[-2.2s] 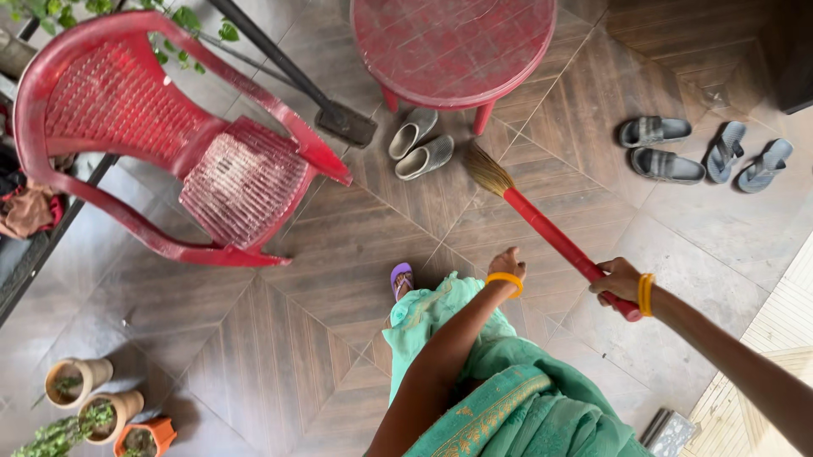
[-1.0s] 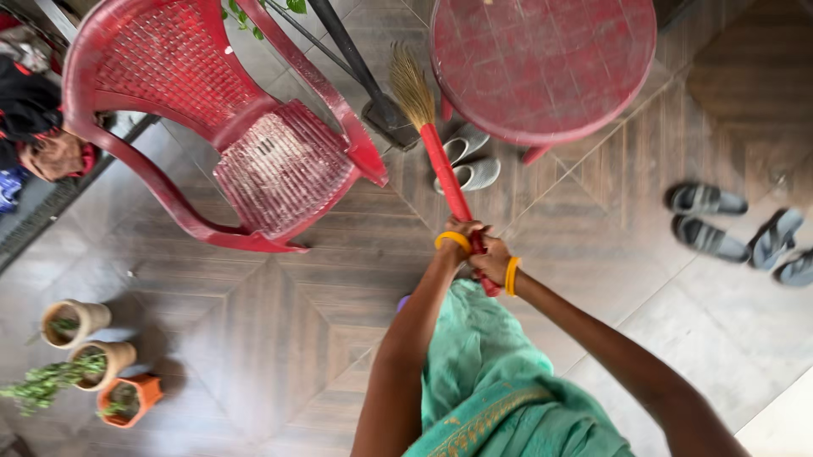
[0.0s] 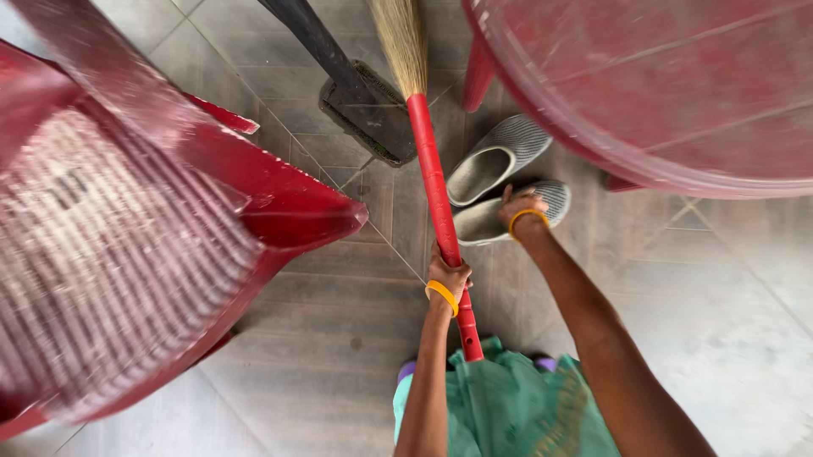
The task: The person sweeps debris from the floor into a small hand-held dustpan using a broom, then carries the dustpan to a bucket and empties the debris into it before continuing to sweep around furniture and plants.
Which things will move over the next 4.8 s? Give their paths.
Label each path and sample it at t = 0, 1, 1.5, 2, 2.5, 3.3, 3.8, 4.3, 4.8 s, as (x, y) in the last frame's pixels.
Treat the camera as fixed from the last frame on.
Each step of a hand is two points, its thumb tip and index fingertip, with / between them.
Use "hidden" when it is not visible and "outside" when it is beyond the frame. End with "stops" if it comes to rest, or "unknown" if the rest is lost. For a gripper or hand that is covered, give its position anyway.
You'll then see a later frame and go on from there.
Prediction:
grass broom with red handle: (423, 133) (442, 154) (550, 223) hidden hidden hidden hidden outside outside
pair of grey clogs: (506, 187) (559, 294) (768, 425) outside outside outside outside outside outside
left hand: (467, 267)/(449, 238) (486, 312)/(490, 300) (640, 379)/(666, 403) unknown
right hand: (515, 213)/(511, 187) (565, 300)/(561, 290) (776, 425)/(763, 404) outside outside outside outside outside outside

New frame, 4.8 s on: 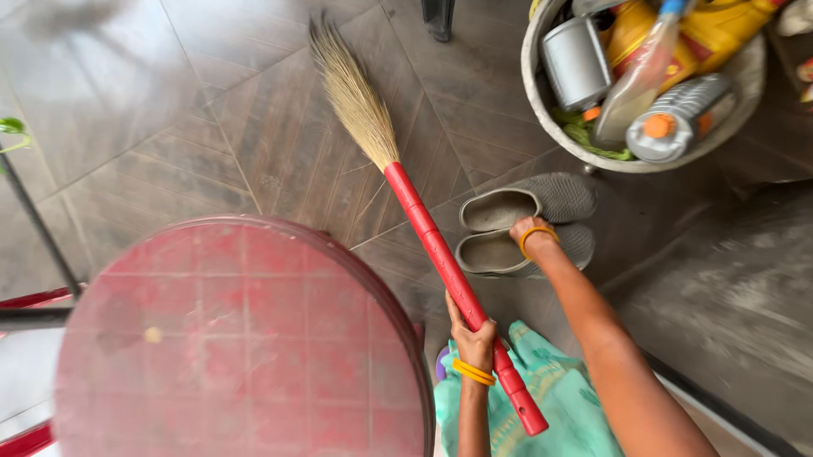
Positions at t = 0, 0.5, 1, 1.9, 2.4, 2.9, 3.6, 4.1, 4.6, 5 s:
grass broom with red handle: (410, 201) (417, 193) (404, 210) (242, 312) (278, 357) outside outside outside outside outside
pair of grey clogs: (527, 225) (509, 205) (509, 205) (509, 205) (509, 205) (509, 205) hidden hidden hidden hidden
round red plastic table: (241, 374) (241, 374) (249, 397) (264, 374) (284, 381) outside outside outside (263, 413) (249, 423)
left hand: (492, 322)/(448, 283) (491, 311)/(447, 276) (424, 331)/(389, 319) outside outside outside outside outside outside outside
right hand: (526, 234)/(523, 231) (478, 219)/(480, 231) (435, 266)/(442, 264) (329, 389)/(327, 375) (356, 409)/(360, 408) outside outside outside outside outside

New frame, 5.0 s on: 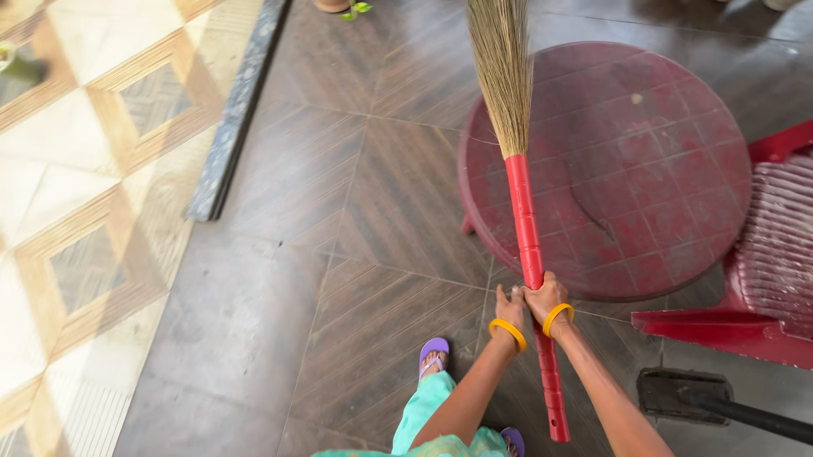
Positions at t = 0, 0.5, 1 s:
grass broom with red handle: (521, 190) (434, 325) (360, 398)
left hand: (518, 284)/(499, 280) (528, 453)/(495, 420) outside
right hand: (526, 284)/(541, 279) (455, 379)/(463, 377) outside

